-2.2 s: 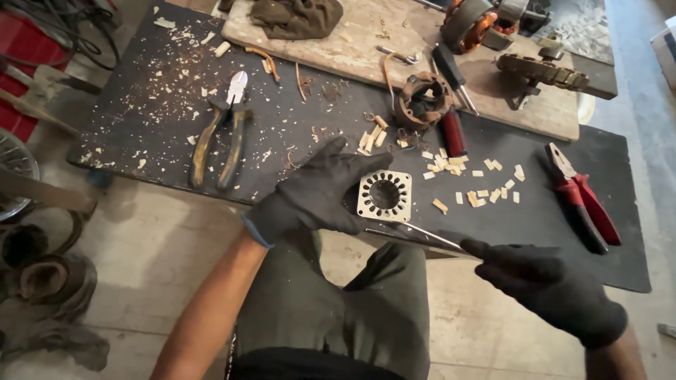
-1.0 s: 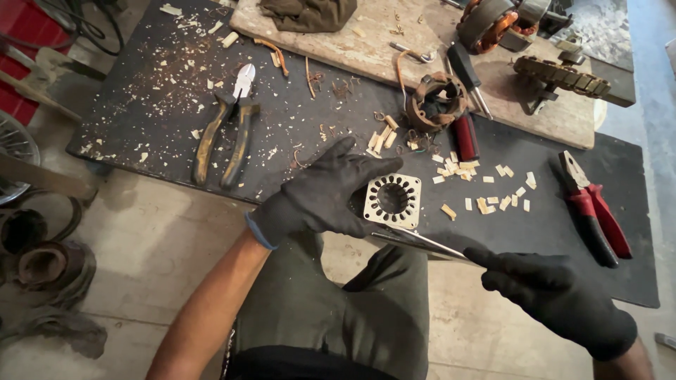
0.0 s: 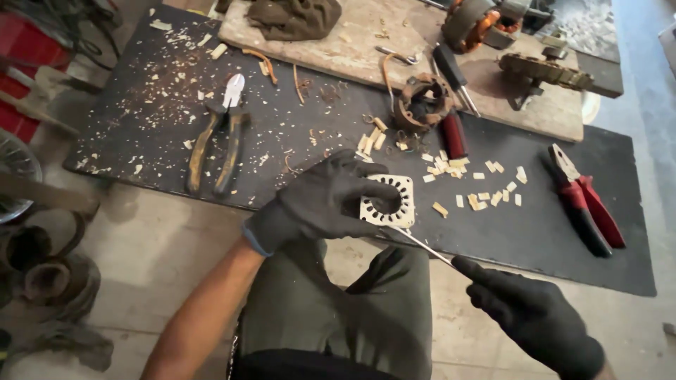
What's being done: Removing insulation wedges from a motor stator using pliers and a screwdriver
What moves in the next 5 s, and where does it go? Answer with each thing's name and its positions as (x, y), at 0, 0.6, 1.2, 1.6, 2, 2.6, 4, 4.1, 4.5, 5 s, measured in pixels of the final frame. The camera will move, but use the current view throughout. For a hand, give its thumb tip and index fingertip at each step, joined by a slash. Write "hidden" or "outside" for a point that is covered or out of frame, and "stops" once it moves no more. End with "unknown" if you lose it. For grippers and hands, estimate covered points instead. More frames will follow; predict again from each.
square slotted stator core: (387, 201) (395, 209) (395, 203) (396, 212) stops
thin square slotted lamination sheet: hidden hidden hidden hidden (347, 194) (356, 223) (384, 292) (385, 301) (380, 299) (373, 300)
long red-handled flat screwdriver: (454, 265) (457, 273) (441, 268) (420, 263) (484, 292) (519, 231) stops
left hand: (379, 232)/(399, 191) (376, 230)/(388, 196) (375, 225)/(388, 187) (377, 240)/(385, 178) (340, 176)/(336, 170) (339, 236)/(327, 202) (370, 303)/(377, 290) (375, 310)/(382, 298) (368, 303)/(378, 302) (356, 300)/(360, 291)
right hand: (477, 296)/(464, 261) (476, 307)/(466, 272) (454, 302)/(442, 261) (432, 292)/(423, 255) (497, 322)/(494, 282) (494, 267)/(495, 240) (395, 296)/(385, 293) (397, 299)/(390, 296) (396, 304)/(393, 315) (394, 316)/(389, 308)

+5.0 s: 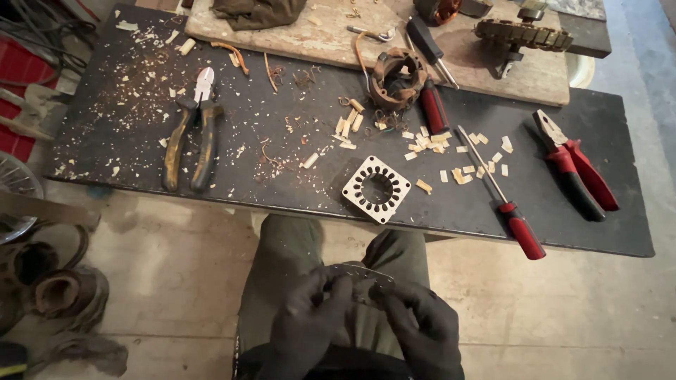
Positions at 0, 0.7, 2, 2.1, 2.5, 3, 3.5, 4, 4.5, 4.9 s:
thin square slotted lamination sheet: (363, 281) (377, 279) (375, 279) (372, 280) (369, 286) (374, 293) (377, 289) (376, 297) (387, 296) (400, 295)
left hand: (345, 282)/(350, 273) (346, 285)/(351, 266) (335, 300)/(352, 291) (339, 297)/(335, 267) (343, 291)/(345, 281) (351, 296)/(348, 301) (350, 290)/(358, 280) (361, 301)/(359, 281) (392, 337)/(392, 311) (389, 331)/(404, 300)
right hand: (385, 295)/(381, 288) (398, 285)/(393, 281) (400, 288)/(391, 270) (397, 289)/(389, 274) (394, 288)/(385, 276) (391, 290)/(390, 292) (396, 290)/(393, 287) (394, 296)/(393, 288) (398, 310)/(396, 272) (393, 328)/(406, 260)

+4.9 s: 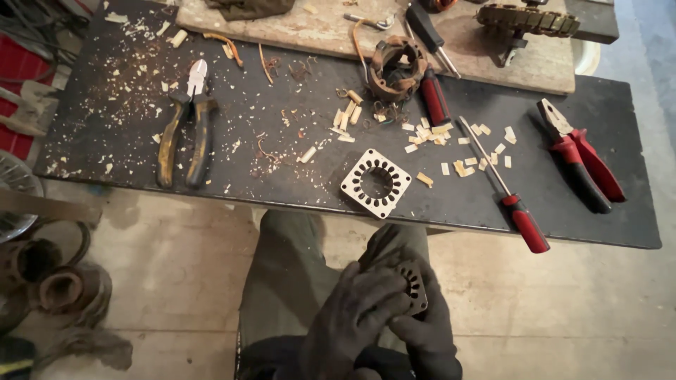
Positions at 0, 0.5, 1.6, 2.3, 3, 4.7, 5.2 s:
thin square slotted lamination sheet: (399, 288) hidden (339, 284) (359, 277) (360, 271) hidden (306, 16)
left hand: (388, 325)/(403, 294) (342, 345)/(387, 306) (292, 265)/(331, 224) (346, 276)/(350, 275) (349, 277)/(351, 264) unknown
right hand: (392, 322)/(406, 253) (376, 340)/(367, 316) (359, 289)/(362, 301) (378, 280)/(380, 289) (375, 280)/(374, 289) unknown

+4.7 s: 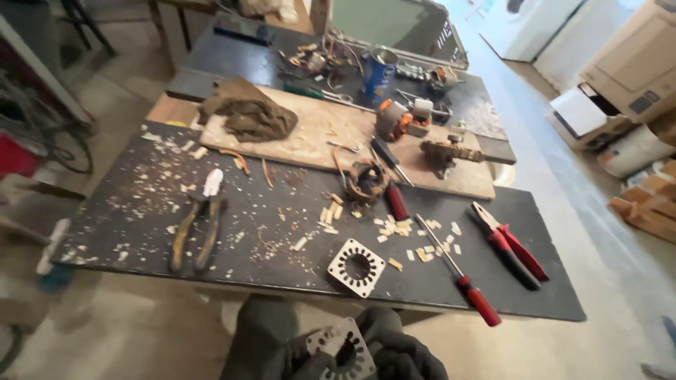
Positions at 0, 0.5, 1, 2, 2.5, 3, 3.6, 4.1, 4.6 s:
thin square slotted lamination sheet: hidden (306, 156) (326, 192) (367, 269) (365, 269) (360, 268) (364, 269) (368, 269) (330, 249)

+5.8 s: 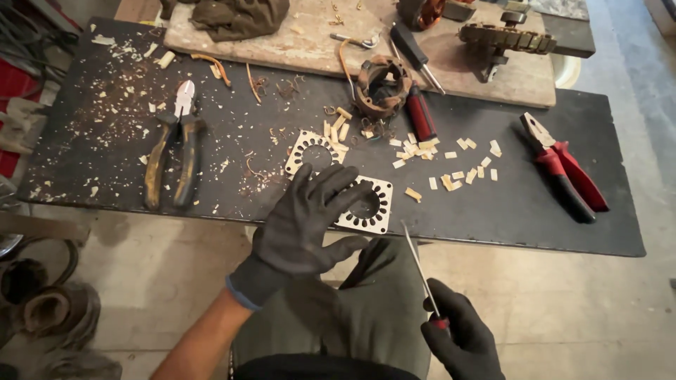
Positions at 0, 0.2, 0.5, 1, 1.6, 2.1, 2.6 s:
long red-handled flat screwdriver: (434, 307) (439, 307) (466, 279) (471, 262) (467, 256) (455, 275) (454, 262)
left hand: (366, 240)/(368, 187) (365, 235)/(368, 203) (377, 236)/(364, 207) (368, 241)/(361, 174) (368, 240)/(360, 174) (370, 235)/(358, 171) (368, 239)/(351, 173)
right hand: (428, 325)/(431, 284) (436, 327)/(438, 287) (485, 309)/(463, 268) (515, 293)/(466, 250) (502, 299)/(459, 255) (480, 308)/(450, 264) (497, 307)/(456, 256)

